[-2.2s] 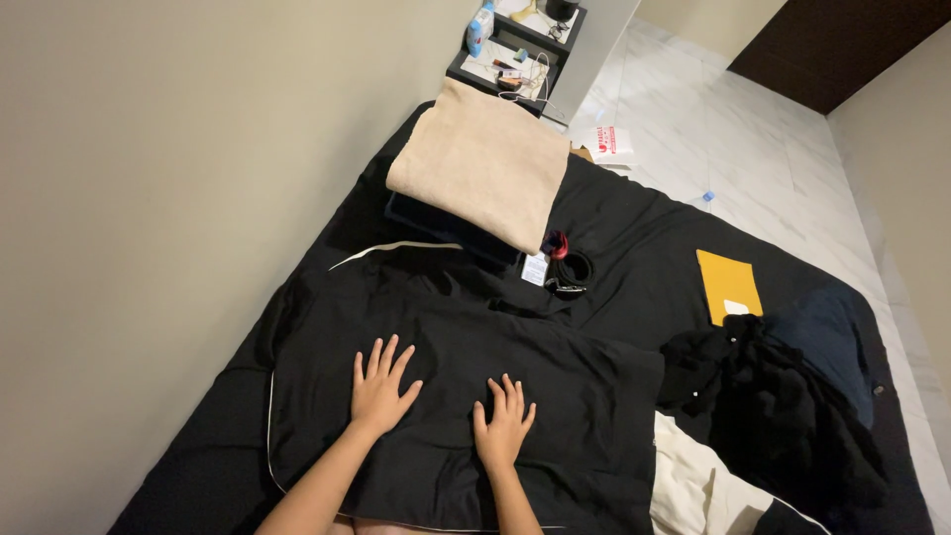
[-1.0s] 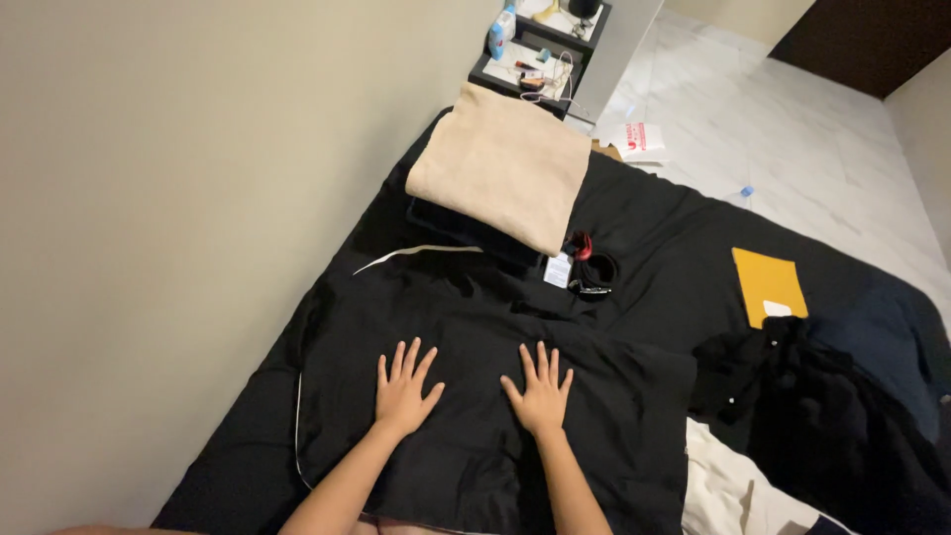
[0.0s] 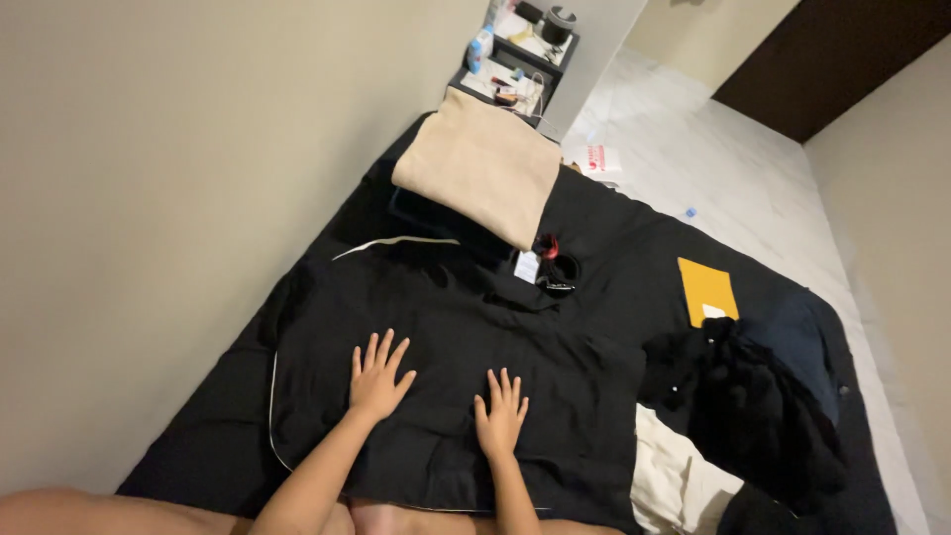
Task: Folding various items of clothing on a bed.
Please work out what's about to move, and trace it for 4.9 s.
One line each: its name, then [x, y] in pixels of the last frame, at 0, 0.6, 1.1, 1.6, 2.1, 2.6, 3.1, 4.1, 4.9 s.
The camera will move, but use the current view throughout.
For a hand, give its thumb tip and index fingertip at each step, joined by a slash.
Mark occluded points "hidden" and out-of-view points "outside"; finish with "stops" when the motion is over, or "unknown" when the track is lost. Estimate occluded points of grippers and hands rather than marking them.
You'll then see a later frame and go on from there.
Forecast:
right hand: [477, 399]/[492, 372] [503, 363]/[532, 336] [557, 374]/[587, 359] [534, 390]/[551, 365] [575, 389]/[604, 377] [544, 387]/[560, 366] [499, 393]/[509, 369] [489, 395]/[499, 369] [490, 396]/[499, 377]

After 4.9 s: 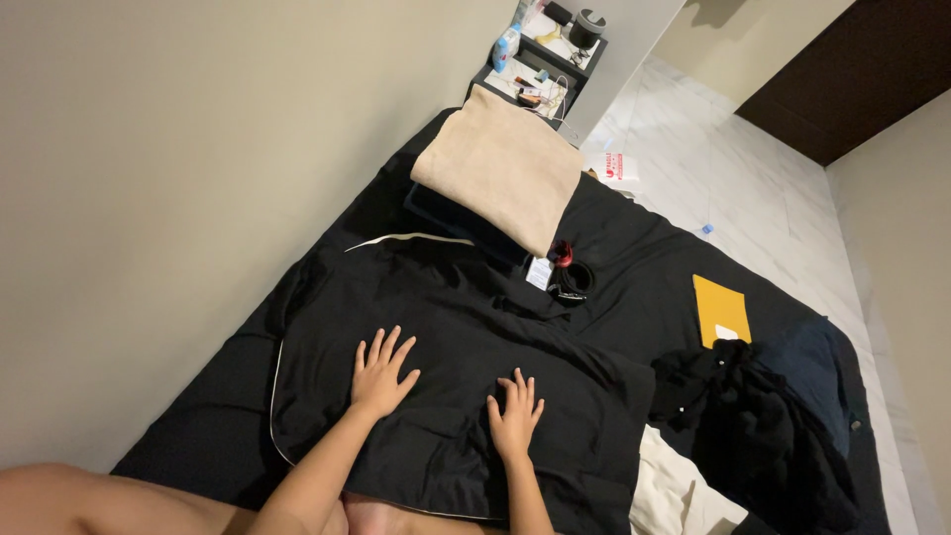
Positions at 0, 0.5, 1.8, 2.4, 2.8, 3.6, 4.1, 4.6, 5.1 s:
right hand: [489, 398]/[500, 380] [485, 397]/[496, 382] [470, 401]/[476, 388] stops

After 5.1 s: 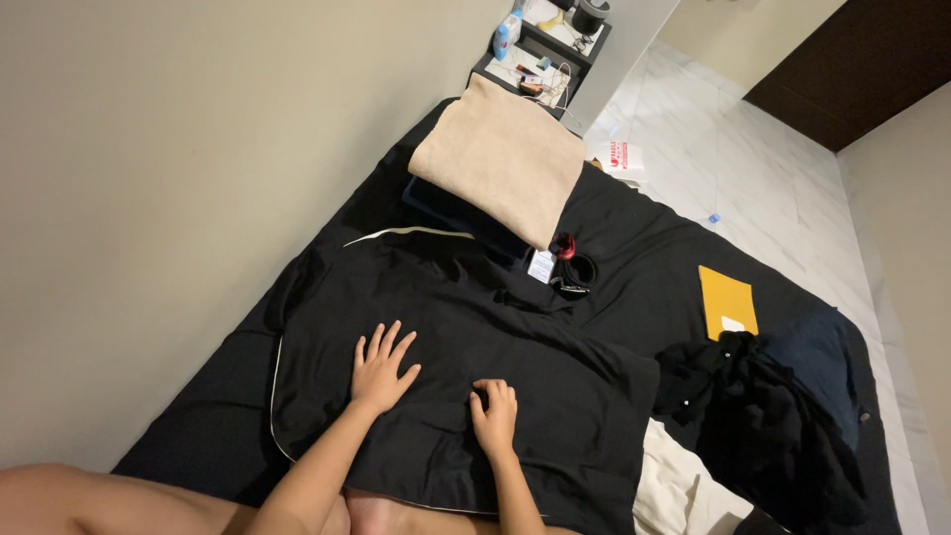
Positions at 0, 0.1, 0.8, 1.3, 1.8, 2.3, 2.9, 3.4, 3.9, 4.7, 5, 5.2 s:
black jacket with white stripes: [458, 379] [458, 379] [458, 379] [458, 379] [458, 379] [458, 379] [458, 379] [501, 358] [499, 348] [483, 329] [477, 324] [480, 319]
left hand: [418, 366]/[412, 330] [418, 366]/[412, 330] [420, 367]/[414, 331] [419, 366]/[413, 330] [424, 371]/[417, 335] [384, 361]/[371, 323] [344, 460]/[364, 406] [315, 439]/[352, 420] [340, 401]/[349, 385] [352, 373]/[352, 375] [359, 354]/[361, 346] [358, 361]/[358, 351]
right hand: [472, 392]/[476, 384] [472, 392]/[476, 384] [476, 393]/[481, 383] [557, 397]/[588, 385] [517, 384]/[538, 358] [614, 471]/[640, 451] [617, 466]/[644, 459] [626, 497]/[639, 476] [590, 467]/[593, 455] [555, 454]/[568, 415] [575, 449]/[572, 413] [623, 419]/[620, 391]

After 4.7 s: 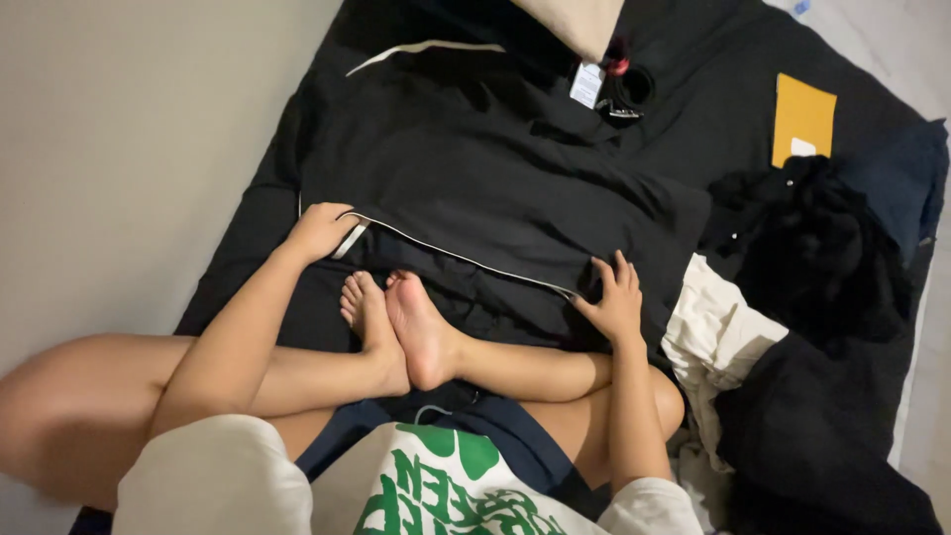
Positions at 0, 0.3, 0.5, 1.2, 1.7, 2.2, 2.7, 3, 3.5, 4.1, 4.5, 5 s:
black jacket with white stripes: [498, 181] [490, 178] [492, 174] [492, 216] [499, 195] [517, 168] [529, 180] [509, 191] [505, 195] [510, 196] [510, 233] [518, 221]
left hand: [357, 216]/[357, 217] [359, 197]/[359, 187] [358, 205]/[358, 193] [348, 267]/[353, 249] [396, 240]/[410, 236] [381, 214]/[362, 162] [354, 201]/[348, 193] [349, 230]/[358, 216] [347, 232]/[340, 207] [314, 237]/[327, 221] [295, 274]/[309, 262] [435, 279]/[449, 244]
right hand: [577, 298]/[595, 260] [599, 292]/[599, 256] [658, 266]/[659, 236] [603, 378]/[597, 366] [597, 335]/[600, 328] [650, 260]/[656, 252] [773, 218]/[778, 206] [671, 288]/[669, 276] [656, 314]/[666, 307] [662, 303]/[666, 315] [672, 346]/[689, 349] [441, 271]/[448, 230]

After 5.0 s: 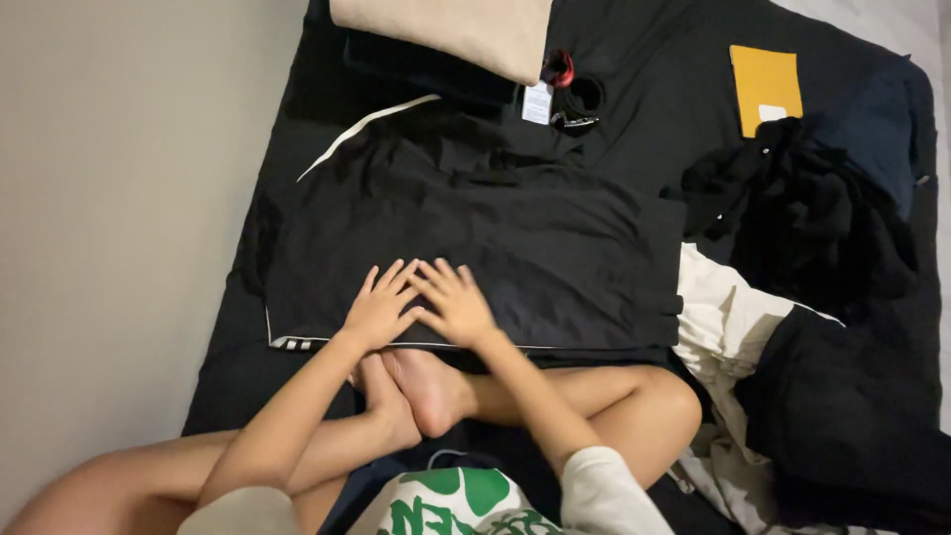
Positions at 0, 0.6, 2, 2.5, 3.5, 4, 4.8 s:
black jacket with white stripes: [473, 245] [473, 245] [473, 245] [490, 249] [487, 264] [495, 262] [493, 253]
left hand: [416, 321]/[421, 283] [423, 314]/[405, 271] [396, 282]/[391, 257] [369, 167]/[330, 124] [381, 281]/[382, 253] [355, 241]/[363, 231] [337, 235]/[351, 236]
right hand: [416, 314]/[412, 274] [425, 313]/[412, 274] [662, 270]/[665, 269] [623, 205]/[638, 183] [626, 292]/[621, 260] [605, 262]/[612, 252] [694, 240]/[641, 199]

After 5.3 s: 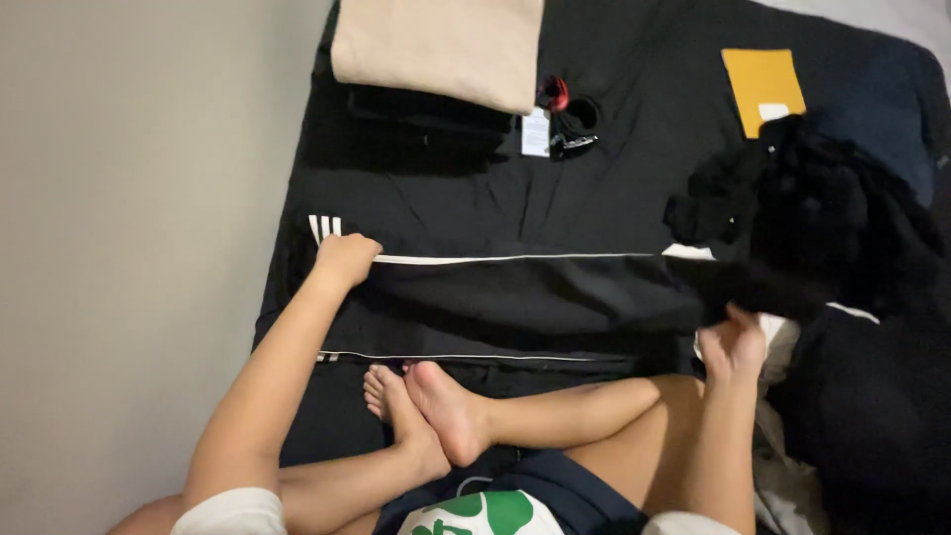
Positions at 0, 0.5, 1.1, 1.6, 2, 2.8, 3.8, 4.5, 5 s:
black jacket with white stripes: [513, 305] [510, 300] [510, 306] [503, 310] [501, 314] [492, 313] [492, 313] [497, 306] [489, 317]
left hand: [362, 258]/[372, 257] [351, 219]/[341, 207] [488, 327]/[481, 324] [379, 254]/[348, 249] [363, 236]/[339, 232] [464, 292]/[438, 284] [385, 284]/[387, 286] [335, 191]/[337, 198] [485, 277]/[489, 246]
right hand: [731, 302]/[736, 272] [722, 318]/[743, 314] [736, 317]/[726, 306] [681, 297]/[703, 272] [642, 285]/[658, 269] [574, 293]/[585, 260] [454, 371]/[445, 319] [587, 280]/[617, 256] [454, 325]/[465, 283]

